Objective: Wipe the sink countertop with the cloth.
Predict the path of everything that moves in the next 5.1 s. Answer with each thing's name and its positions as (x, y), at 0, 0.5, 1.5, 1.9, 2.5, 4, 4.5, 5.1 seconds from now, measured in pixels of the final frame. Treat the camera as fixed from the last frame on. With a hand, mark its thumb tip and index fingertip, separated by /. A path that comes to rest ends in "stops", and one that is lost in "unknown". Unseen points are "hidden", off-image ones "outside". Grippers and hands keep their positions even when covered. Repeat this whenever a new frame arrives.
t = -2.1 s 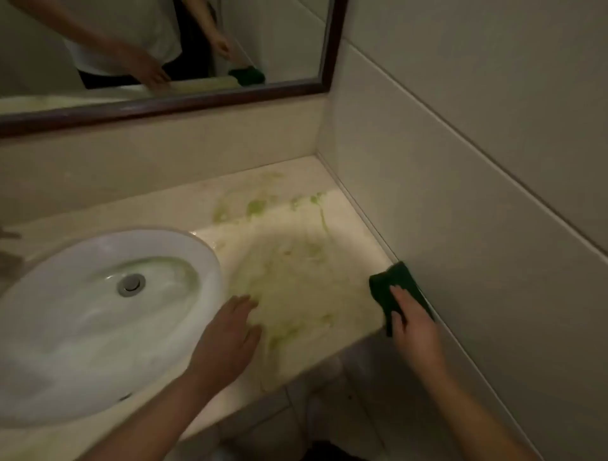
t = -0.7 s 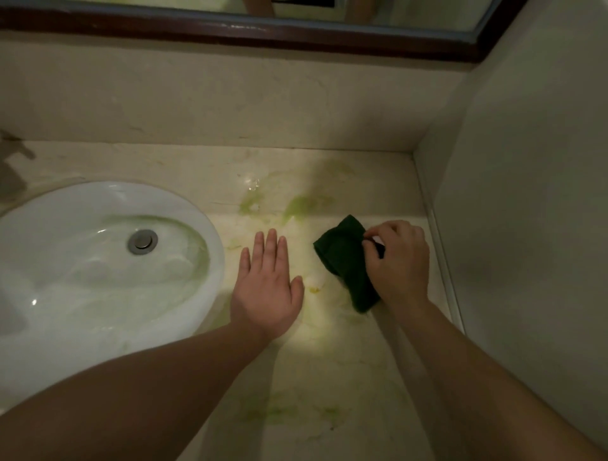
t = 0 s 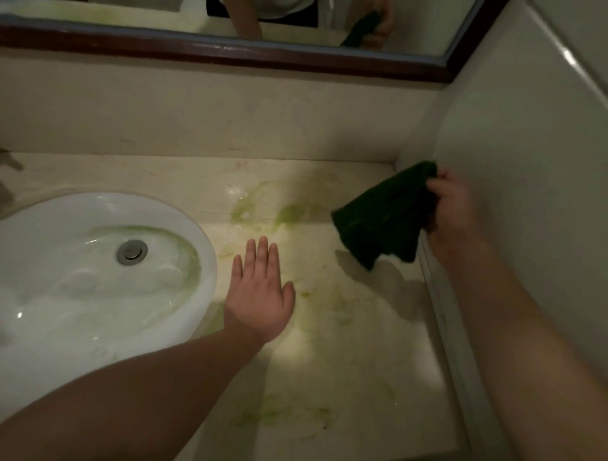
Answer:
dark green cloth: (386, 217) (350, 237) (345, 290) (416, 398) (358, 400) (378, 249) (310, 196) (280, 221)
left hand: (289, 279)/(271, 242) (288, 279)/(271, 243) (279, 300)/(266, 260) (274, 303)/(263, 264) (274, 304)/(263, 263) (266, 265)/(253, 230) (268, 266)/(253, 230) (297, 208)/(272, 184)
right hand: (421, 185)/(416, 178) (372, 200)/(362, 183) (315, 286)/(342, 253) (401, 381)/(441, 359) (325, 385)/(369, 353) (359, 234)/(391, 218) (285, 202)/(285, 170) (351, 219)/(359, 199)

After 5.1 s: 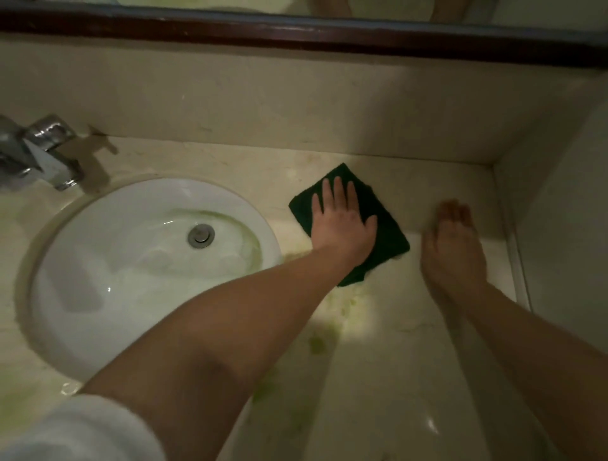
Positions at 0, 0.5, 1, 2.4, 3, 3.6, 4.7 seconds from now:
dark green cloth: (350, 223) (350, 269) (366, 258) (313, 330) (308, 388) (457, 427) (289, 396)
left hand: (371, 212)/(345, 183) (374, 264)/(351, 226) (384, 258)/(365, 218) (335, 322)/(304, 280) (330, 390)/(314, 332) (486, 455)/(469, 385) (309, 418)/(310, 354)
right hand: (434, 230)/(446, 207) (433, 238)/(447, 212) (455, 316)/(479, 288) (453, 316)/(474, 286) (452, 320)/(471, 288) (464, 330)/(470, 289) (375, 376)/(400, 339)

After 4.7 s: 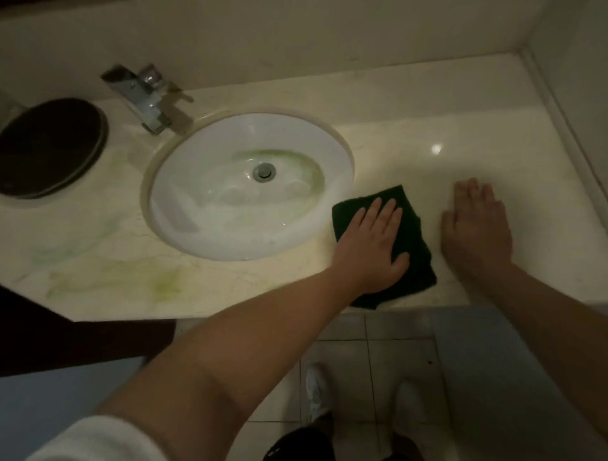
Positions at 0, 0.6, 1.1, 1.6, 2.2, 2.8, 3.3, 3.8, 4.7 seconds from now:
dark green cloth: (383, 246) (203, 287) (257, 289) (230, 289) (152, 242) (118, 145) (97, 202) (99, 186) (96, 210)
left hand: (405, 254)/(394, 211) (222, 287)/(216, 244) (268, 285)/(262, 247) (109, 277)/(104, 246) (58, 229)/(43, 206) stops
right hand: (454, 215)/(469, 187) (330, 255)/(355, 225) (332, 256)/(356, 227) (190, 298)/(211, 254) (164, 212)/(156, 220) (96, 143)/(105, 127) (86, 228)/(80, 194) (78, 206)/(87, 172) (74, 235)/(81, 197)

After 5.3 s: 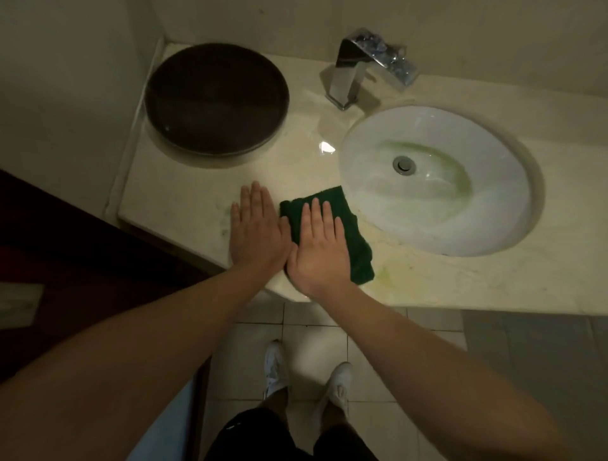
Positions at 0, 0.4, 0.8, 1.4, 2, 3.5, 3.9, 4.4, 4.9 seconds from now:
dark green cloth: (327, 236) (421, 265) (374, 261) (412, 270) (438, 276) (289, 207) (212, 217) (312, 258) (196, 205)
left hand: (280, 216)/(259, 187) (281, 219)/(260, 188) (319, 233)/(298, 201) (323, 238)/(300, 206) (325, 240)/(300, 208) (315, 213)/(309, 179) (235, 204)/(200, 185) (339, 256)/(314, 223) (223, 192)/(188, 175)
right hand: (293, 240)/(310, 205) (394, 248)/(422, 226) (344, 263)/(362, 227) (384, 271)/(405, 238) (413, 263)/(443, 239) (350, 247)/(360, 219) (352, 248)/(361, 220) (362, 267)/(362, 230) (358, 251)/(358, 223)

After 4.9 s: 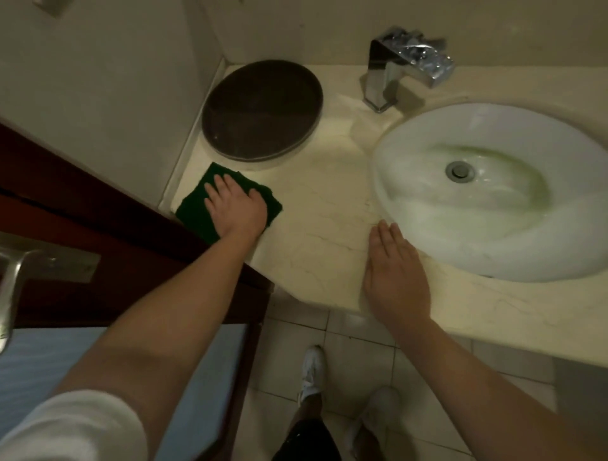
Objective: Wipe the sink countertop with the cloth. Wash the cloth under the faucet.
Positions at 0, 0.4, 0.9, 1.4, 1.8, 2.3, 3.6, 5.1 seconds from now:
dark green cloth: (228, 203) (320, 239) (320, 222) (366, 272) (403, 245) (441, 152) (441, 117) (437, 144)
left hand: (251, 192)/(225, 177) (346, 245)/(336, 210) (354, 218)/(332, 190) (395, 286)/(398, 252) (389, 205)/(406, 204) (457, 121)/(446, 112) (405, 107)/(418, 101) (425, 115)/(427, 116)
right hand: (373, 260)/(379, 230) (359, 278)/(378, 234) (398, 290)/(413, 245) (470, 309)/(486, 268) (460, 258)/(477, 226) (436, 168)/(434, 153) (460, 96)/(446, 94) (447, 41)/(453, 45)

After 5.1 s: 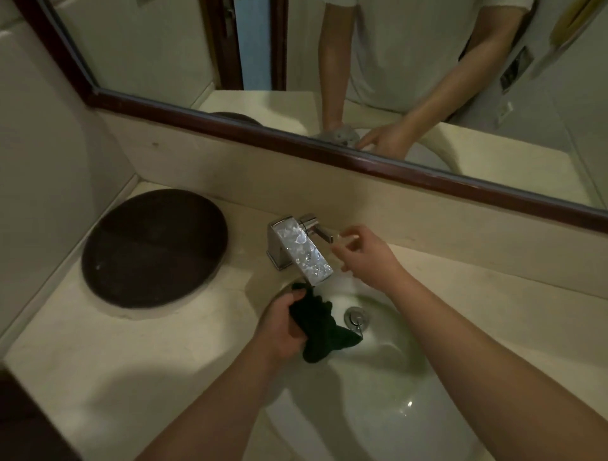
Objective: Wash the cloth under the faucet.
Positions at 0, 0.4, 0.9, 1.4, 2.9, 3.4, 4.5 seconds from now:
dark green cloth: (321, 326) (327, 313) (312, 300) (353, 300) (311, 298) (336, 303) (324, 309)
left hand: (312, 298)/(318, 292) (316, 272)/(326, 276) (305, 266)/(316, 265) (318, 291)/(329, 302) (323, 280)/(322, 288) (321, 276)/(326, 282) (322, 285)/(313, 276)
right hand: (333, 243)/(340, 241) (329, 229)/(322, 222) (317, 311)/(315, 300) (351, 299)/(343, 290) (326, 282)/(318, 287) (348, 272)/(332, 289) (336, 289)/(318, 294)

